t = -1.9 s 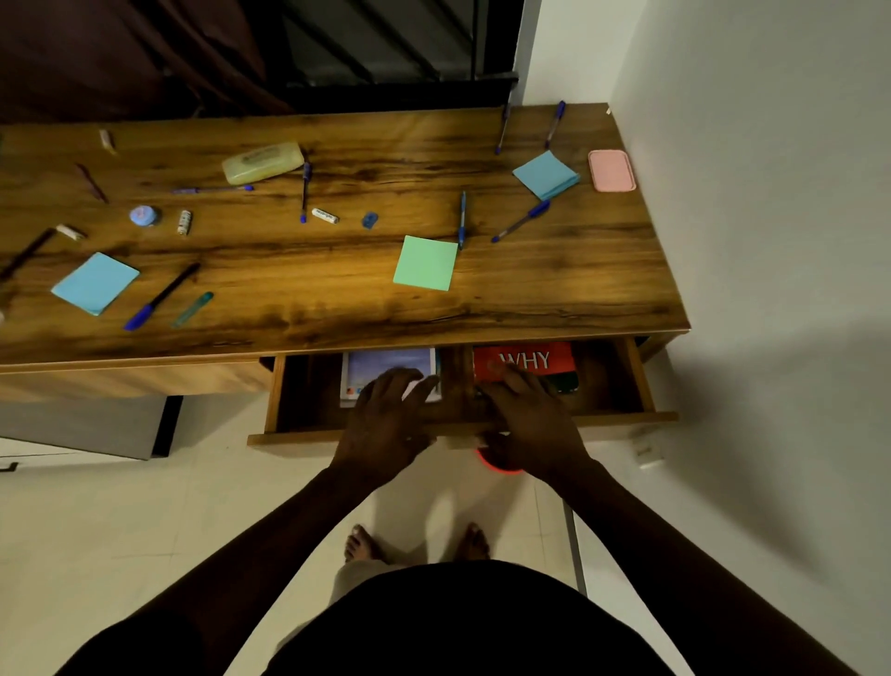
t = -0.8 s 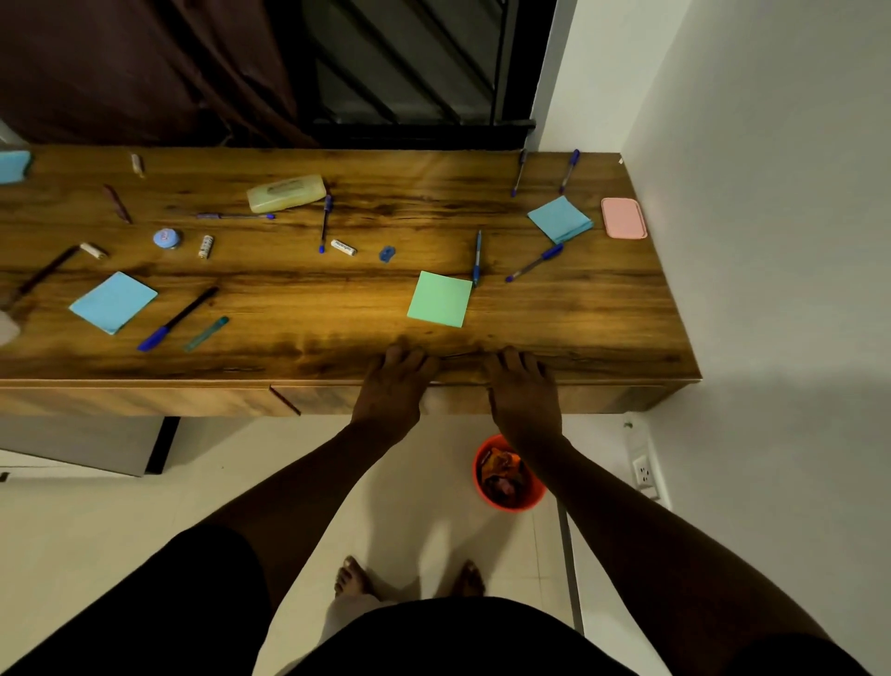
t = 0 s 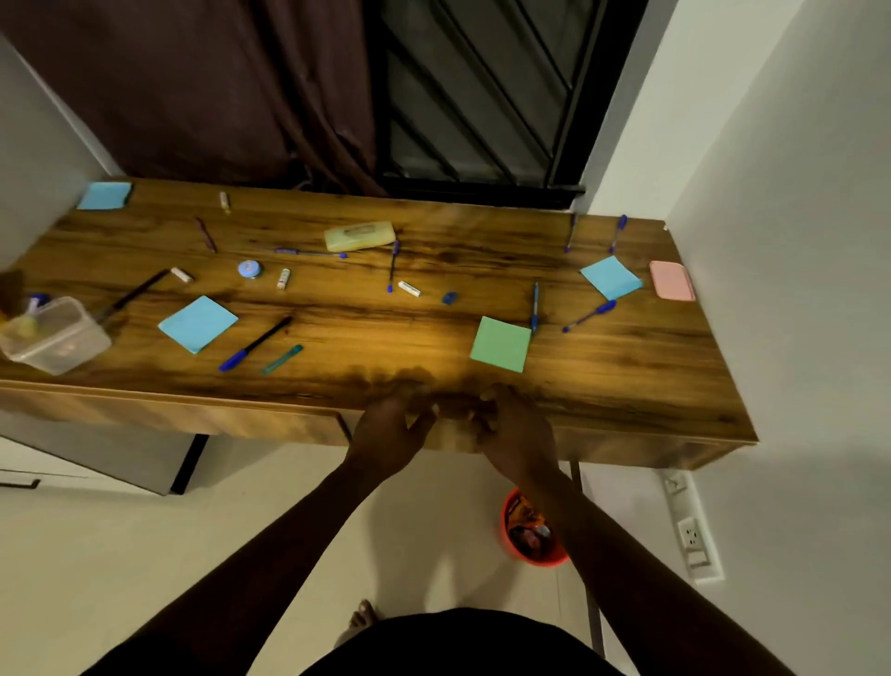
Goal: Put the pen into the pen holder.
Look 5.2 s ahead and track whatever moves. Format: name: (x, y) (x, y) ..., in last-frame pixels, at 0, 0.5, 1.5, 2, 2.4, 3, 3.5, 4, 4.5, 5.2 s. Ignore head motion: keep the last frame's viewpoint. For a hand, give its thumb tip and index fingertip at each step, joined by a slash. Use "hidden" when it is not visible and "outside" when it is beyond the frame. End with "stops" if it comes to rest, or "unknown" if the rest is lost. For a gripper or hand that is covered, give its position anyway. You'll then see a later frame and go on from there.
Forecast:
yellow pen holder: hidden outside outside outside outside (214, 234) (342, 281) (335, 285) stops
blue-capped clear pen: (393, 265) (393, 265) (393, 265) (393, 265) (393, 265) (393, 265) (393, 265) (393, 265) (395, 271) (360, 235)
black pen with blue cap: (256, 343) (256, 343) (256, 343) (256, 343) (256, 343) (256, 343) (256, 343) (265, 337) (274, 331) (268, 362)
left hand: (437, 409)/(432, 388) (264, 395)/(255, 378) outside outside outside (178, 242)/(185, 234) (314, 282)/(319, 278) (288, 300)/(290, 290) (270, 330)/(278, 301) (266, 329)/(285, 318)
right hand: (472, 417)/(484, 400) (294, 399)/(304, 383) (56, 305)/(68, 293) outside outside (231, 231)/(240, 216) (359, 286)/(365, 269) (376, 269)/(379, 269) (383, 270)/(408, 262) (360, 247)/(359, 236)

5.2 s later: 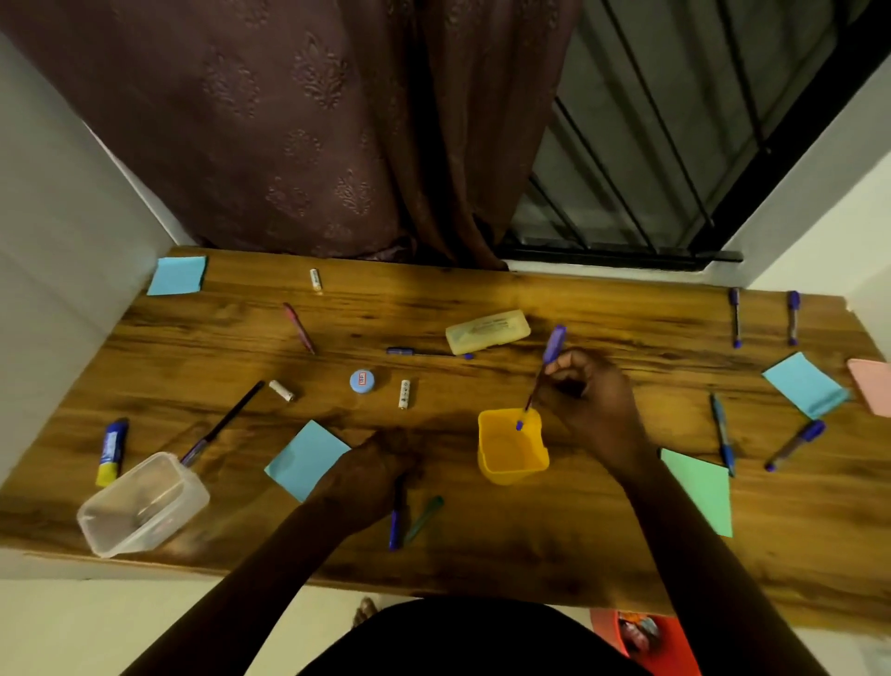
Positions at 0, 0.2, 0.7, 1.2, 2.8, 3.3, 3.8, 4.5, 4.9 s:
blue-capped clear pen: (540, 376) (505, 409) (484, 414) stops
black pen with blue cap: (397, 513) (403, 514) (427, 460) (496, 414) hidden hidden hidden (484, 425) (484, 425)
dark pen with translucent blue cap: (223, 422) (223, 422) (223, 422) (223, 422) hidden hidden (241, 395) (361, 367) (452, 399)
slim blue-capped pen: (430, 353) (430, 353) (430, 353) (430, 353) (405, 351) (416, 351) (387, 322) (460, 362) (510, 413)
left hand: (399, 478)/(417, 457) (407, 476)/(414, 476) (409, 462)/(425, 452) (481, 442)/(490, 428) unknown
right hand: (539, 391)/(541, 379) (507, 420)/(510, 413) (489, 433)/(488, 425) (491, 425)/(493, 408) (403, 360)/(401, 349) (412, 352)/(412, 341) (369, 324)/(371, 316) (436, 353)/(450, 342) (501, 415)/(512, 409)

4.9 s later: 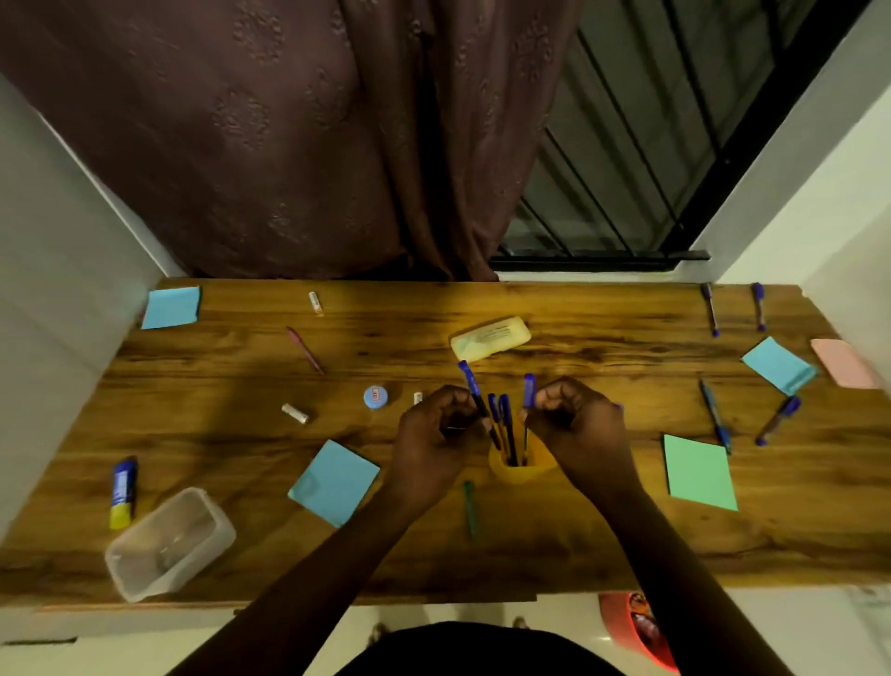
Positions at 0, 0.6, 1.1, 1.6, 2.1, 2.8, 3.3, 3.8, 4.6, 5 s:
dark pen with translucent blue cap: (479, 403) (506, 420) hidden hidden hidden hidden hidden hidden hidden hidden
red pen: (305, 350) (305, 350) (305, 350) (318, 362) (333, 351) (560, 315) (619, 318) (556, 382) (510, 448) (507, 433)
light blue pen: (714, 415) (714, 415) (714, 415) (714, 415) (714, 415) (714, 415) (710, 403) (658, 372) (525, 421) (531, 418)
left hand: (487, 424)/(481, 413) (490, 443)/(495, 438) (391, 402)/(399, 393) (304, 373)/(322, 353) (329, 351)/(343, 339) (571, 317)/(571, 307) (634, 324)/(636, 312) (563, 379)/(556, 355) (509, 443)/(507, 430) (504, 433)/(503, 420)
right hand: (526, 414)/(537, 406) (525, 437)/(524, 433) (526, 429)/(526, 426) (511, 438)/(509, 436) (517, 432)/(516, 433) (687, 408)/(687, 404) (709, 416)/(718, 399) (661, 377)/(655, 363) (522, 429)/(523, 415) (534, 427)/(532, 413)

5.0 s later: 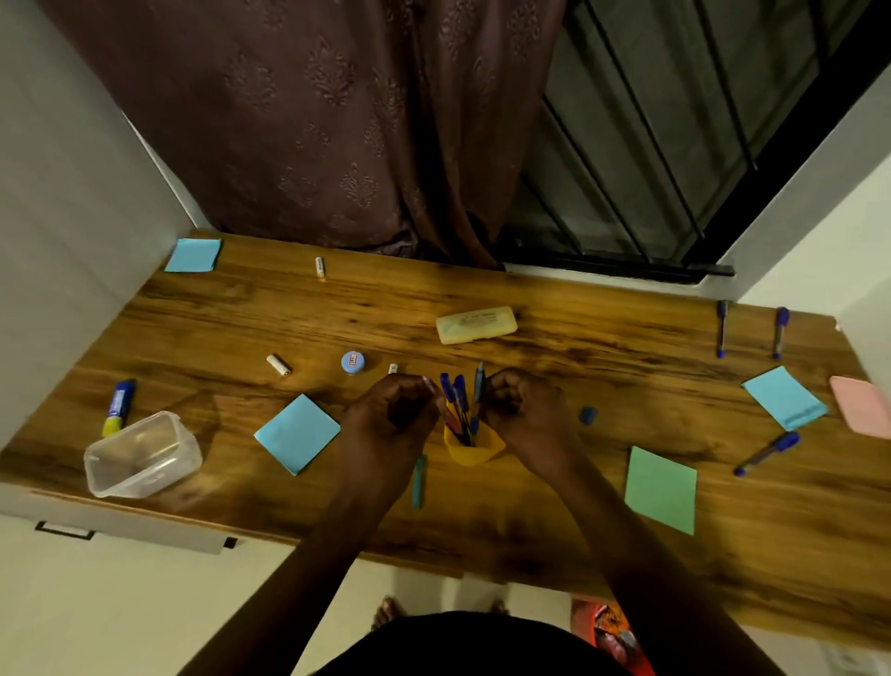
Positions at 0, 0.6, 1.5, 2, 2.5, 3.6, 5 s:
red pen: (444, 407) (448, 426) (458, 432) (462, 436) (462, 436) hidden hidden
light blue pen: (477, 399) (460, 416) (465, 421) (468, 424) (468, 424) hidden hidden
ballpoint pen with large blue cap: (767, 453) (767, 453) (767, 453) (767, 453) (753, 456) (766, 469) (472, 410)
thin blue ballpoint pen: (721, 328) (721, 328) (721, 328) (721, 328) (721, 328) (725, 327) (452, 418)
left hand: (436, 404)/(437, 392) (441, 427)/(437, 418) (521, 424)/(524, 414) (694, 412)/(699, 405) (743, 382)/(741, 380) (724, 354)/(708, 338) (464, 442)/(473, 441)
right hand: (478, 408)/(478, 393) (452, 429)/(456, 413) (592, 429)/(592, 419) (750, 429)/(754, 428) (761, 435)/(773, 465) (804, 461)/(803, 467) (487, 417)/(484, 408)

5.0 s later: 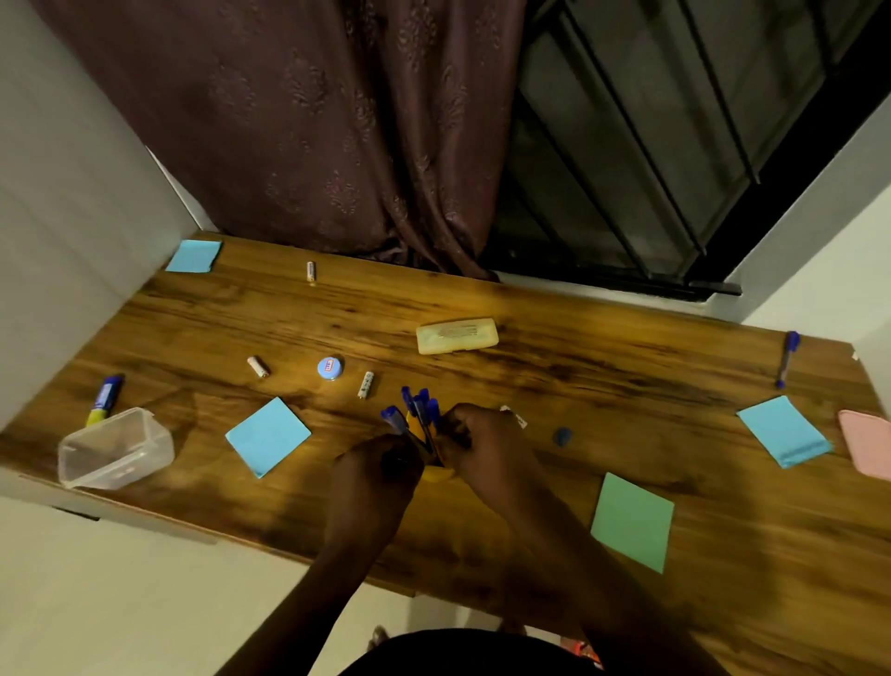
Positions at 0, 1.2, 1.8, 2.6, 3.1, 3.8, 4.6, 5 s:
yellow pen holder: (434, 457) (434, 457) (434, 457) (434, 457) (434, 457) (434, 457) (440, 449) (499, 409)
thin blue ballpoint pen: (406, 432) (420, 453) (420, 453) (420, 453) hidden hidden hidden hidden
blue-capped ballpoint pen: (787, 360) (787, 360) (792, 354) (702, 348) (531, 356) (437, 422) hidden hidden
left hand: (415, 458)/(423, 459) (598, 423)/(592, 409) (725, 389)/(721, 386) (664, 383)/(664, 383) (511, 435)/(525, 428) (400, 468)/(405, 458) (418, 477)/(414, 431) (478, 441)/(476, 399)
right hand: (438, 434)/(437, 425) (647, 397)/(644, 390) (771, 359)/(789, 355) (714, 379)/(706, 370) (525, 384)/(532, 375) (442, 444)/(436, 427) (419, 493)/(459, 435) (490, 449)/(515, 396)

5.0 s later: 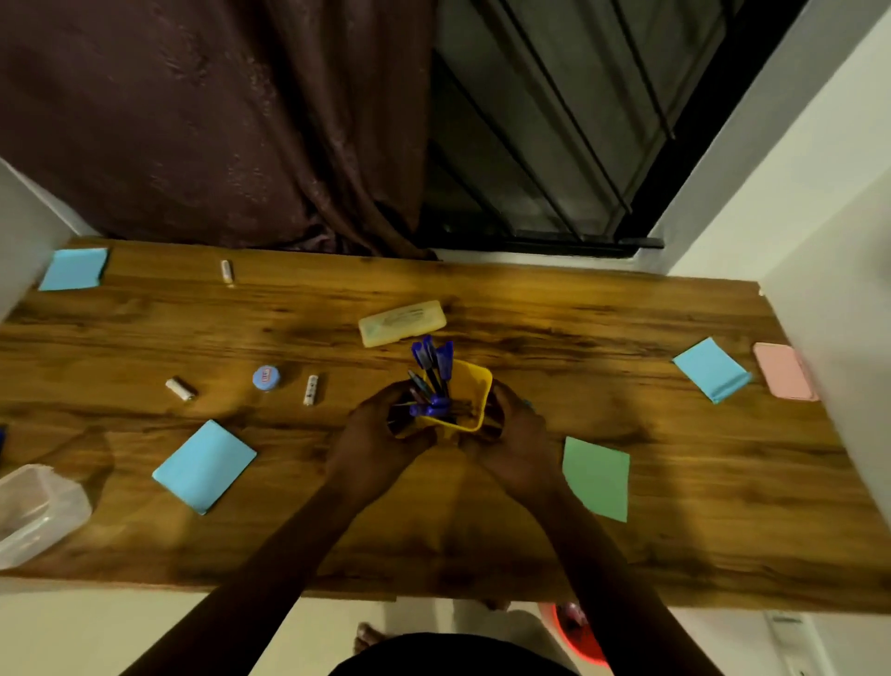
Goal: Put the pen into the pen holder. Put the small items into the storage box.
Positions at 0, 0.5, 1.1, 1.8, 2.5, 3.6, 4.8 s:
yellow pen holder: (457, 397) (640, 300) (734, 266) (765, 269) (774, 274) (754, 284) hidden
left hand: (440, 433)/(432, 391) (614, 335)/(611, 307) (717, 288)/(708, 271) (745, 291)/(734, 277) (738, 305)/(716, 283) (506, 403)/(508, 388) outside
right hand: (453, 439)/(470, 380) (637, 341)/(639, 303) (720, 294)/(722, 273) (750, 291)/(744, 282) (760, 300)/(764, 284) (541, 400)/(535, 374) (37, 515)/(50, 482)

